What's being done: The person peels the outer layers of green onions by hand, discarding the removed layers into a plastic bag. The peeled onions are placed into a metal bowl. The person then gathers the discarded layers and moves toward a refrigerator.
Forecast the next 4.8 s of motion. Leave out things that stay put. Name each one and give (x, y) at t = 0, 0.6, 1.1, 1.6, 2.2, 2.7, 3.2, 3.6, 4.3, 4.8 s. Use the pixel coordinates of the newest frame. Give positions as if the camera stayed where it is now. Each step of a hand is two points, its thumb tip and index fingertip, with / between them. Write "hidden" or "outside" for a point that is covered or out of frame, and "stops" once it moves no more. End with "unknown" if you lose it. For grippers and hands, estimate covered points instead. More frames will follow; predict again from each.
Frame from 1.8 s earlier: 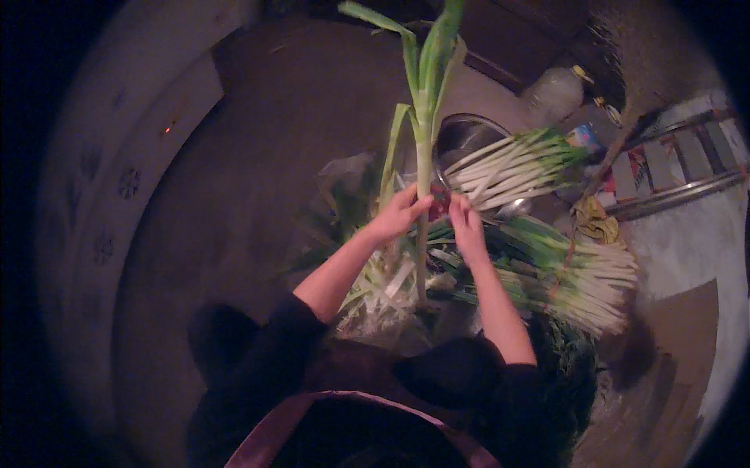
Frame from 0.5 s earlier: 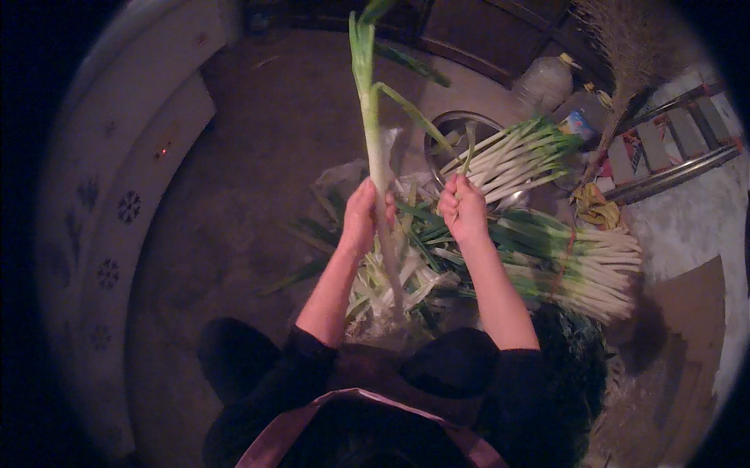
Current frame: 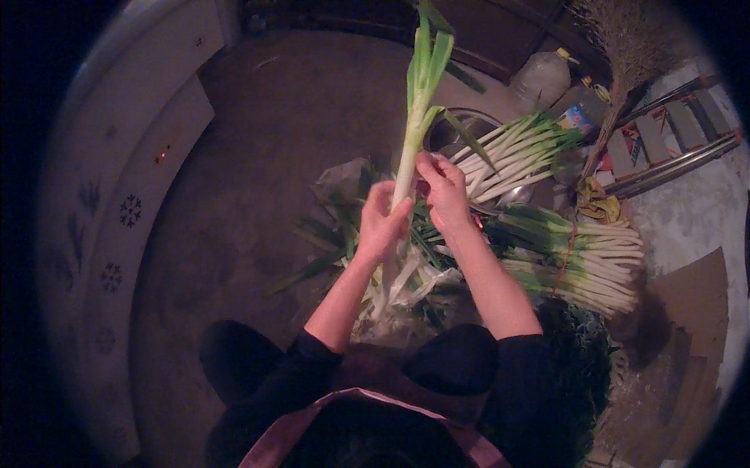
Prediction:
long green onion with splayed leaves: (408, 164) (386, 170) (312, 155) (400, 169) (417, 182) (422, 187) (418, 191) (432, 190) (426, 205) (430, 216)
left hand: (406, 199)/(402, 198) (387, 187)/(390, 189) (316, 160)/(328, 159) (386, 192)/(401, 199) (406, 206)/(414, 211) (410, 210)/(416, 216) (401, 208)/(415, 217) (414, 215)/(419, 225) (398, 222)/(414, 243) (431, 227)/(425, 231)
right hand: (422, 158)/(416, 159) (434, 177)/(428, 179) (437, 286)/(440, 283) (422, 135)/(410, 139) (463, 144)/(454, 150) (445, 147)/(443, 151) (458, 159)/(453, 166) (461, 150)/(457, 154) (481, 161)/(473, 161) (495, 154)/(492, 154)

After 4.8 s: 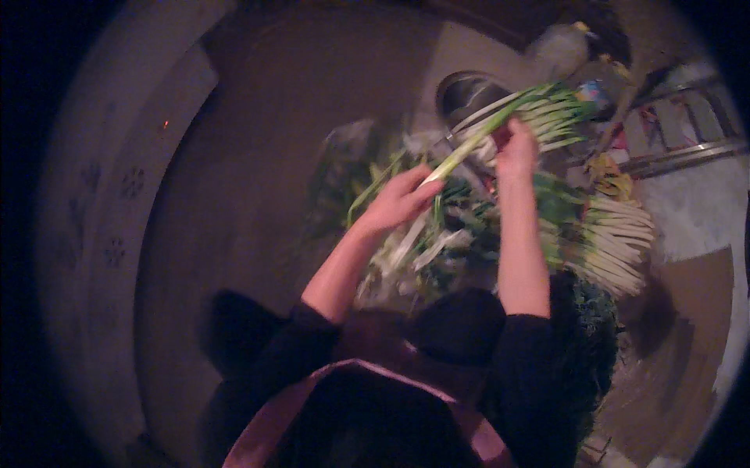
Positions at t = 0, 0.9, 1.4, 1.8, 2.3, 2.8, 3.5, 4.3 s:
long green onion with splayed leaves: (441, 173) (377, 102) (353, 133) (348, 133) (337, 142) (339, 149) (351, 161) (339, 116)
left hand: (441, 184)/(435, 189) (359, 72)/(383, 75) (316, 94)/(330, 95) (304, 102)/(315, 108) (296, 107)/(304, 113) (296, 119)/(305, 125) (305, 129)/(307, 132) (319, 97)/(344, 96)
right hand: (510, 114)/(506, 114) (415, 169)/(405, 171) (442, 217)/(432, 213) (458, 203)/(459, 201) (443, 208)/(436, 203) (436, 212)/(432, 204) (430, 216)/(441, 219) (442, 213)/(441, 197)

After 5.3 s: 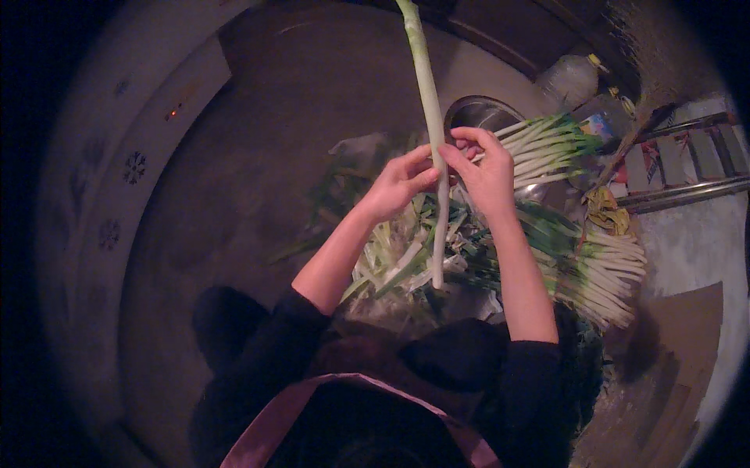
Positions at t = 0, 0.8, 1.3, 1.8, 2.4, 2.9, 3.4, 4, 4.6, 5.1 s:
long green onion with splayed leaves: (435, 126) (421, 137) (353, 136) (319, 140) (335, 158) (345, 167) (357, 176) stops
left hand: (439, 171)/(446, 147) (442, 168)/(436, 142) (341, 118)/(354, 112) (286, 121)/(294, 117) (291, 116)/(312, 127) (310, 121)/(331, 132) (328, 124)/(344, 140) (334, 126)/(349, 143) (332, 130)/(347, 146) (326, 130)/(341, 144)
right hand: (446, 150)/(455, 142) (459, 153)/(452, 152) (493, 195)/(482, 190) (552, 250)/(548, 247) (421, 248)/(419, 230) (420, 253)/(415, 248) (418, 258)/(412, 257) (414, 252)/(410, 257) (420, 250)/(414, 249) (424, 260)/(420, 255)

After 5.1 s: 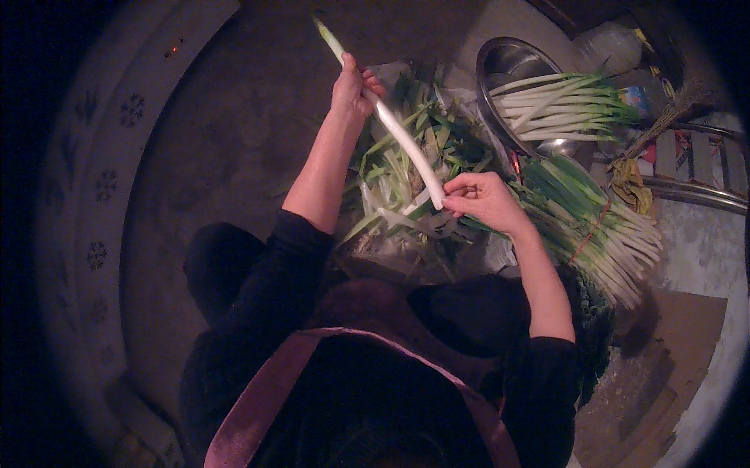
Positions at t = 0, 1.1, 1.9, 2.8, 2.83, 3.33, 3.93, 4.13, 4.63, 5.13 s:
long green onion with splayed leaves: (379, 106) (374, 101) (362, 103) (372, 92) (371, 92) (388, 89) (581, 103) (571, 111) hidden hidden
left hand: (344, 53)/(360, 68) (349, 47)/(370, 60) (307, 60)/(348, 73) (305, 47)/(362, 67) (306, 46)/(363, 66) (371, 55)/(403, 78) (396, 100)/(388, 90) (392, 135)/(381, 124) (421, 160)/(413, 142) (485, 171)/(479, 123)
right hand: (446, 199)/(441, 194) (463, 178)/(459, 178) (413, 218)/(411, 215) (429, 196)/(430, 199) (430, 194)/(432, 197) (442, 192)/(452, 164) (578, 97)/(586, 102) (582, 151)/(587, 148) (573, 228)/(581, 208) (479, 59)/(524, 41)

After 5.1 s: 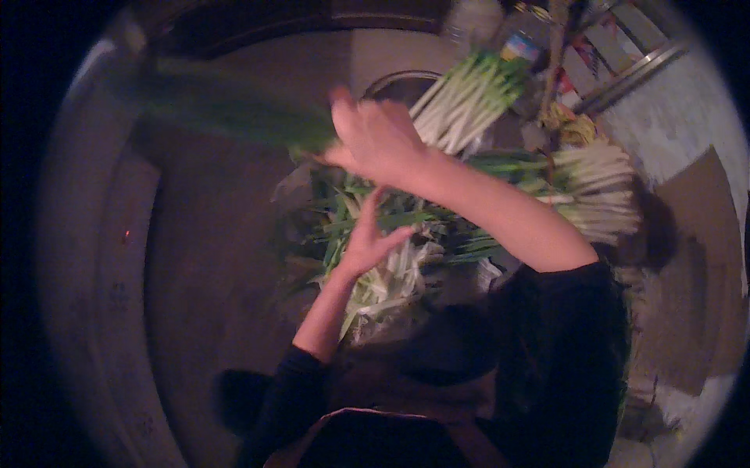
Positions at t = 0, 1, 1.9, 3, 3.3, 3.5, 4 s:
long green onion with upright leaves: (352, 143) (328, 148) (284, 158) (327, 167) (333, 167) (325, 172) (339, 168)
left hand: (405, 229)/(380, 190) (350, 208)/(353, 210) (303, 205)/(320, 199) (347, 201)/(327, 184) (337, 196)/(330, 194) (333, 195)/(329, 194) (355, 204)/(328, 201)
right hand: (325, 156)/(352, 108) (320, 101)/(320, 106) (355, 119)/(347, 126) (342, 175)/(341, 166) (346, 178)/(346, 174) (352, 176)/(353, 175) (346, 163)/(349, 150)

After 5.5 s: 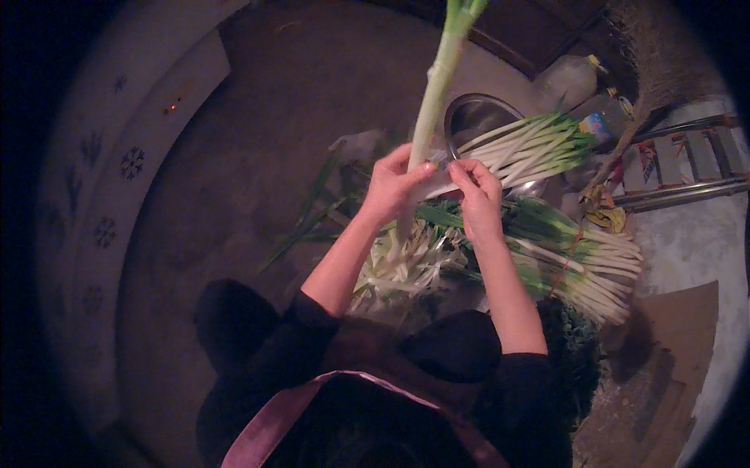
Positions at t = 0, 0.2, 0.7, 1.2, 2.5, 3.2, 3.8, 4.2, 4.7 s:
long green onion with upright leaves: (421, 143) (404, 135) (325, 117) (335, 121) (351, 131) (347, 114) (458, 128) (446, 138) (447, 145)
left hand: (433, 167)/(429, 143) (410, 131)/(413, 117) (297, 79)/(308, 77) (293, 82)/(305, 80) (310, 102)/(323, 102) (331, 81)/(354, 78) (436, 158)/(445, 165) (442, 164)/(442, 167) (445, 177)/(437, 172)
right hand: (454, 165)/(451, 167) (465, 168)/(458, 167) (491, 244)/(491, 254) (417, 209)/(413, 200) (434, 206)/(434, 220) (445, 230)/(448, 220) (456, 127)/(453, 118) (459, 150)/(458, 147) (472, 152)/(464, 154)

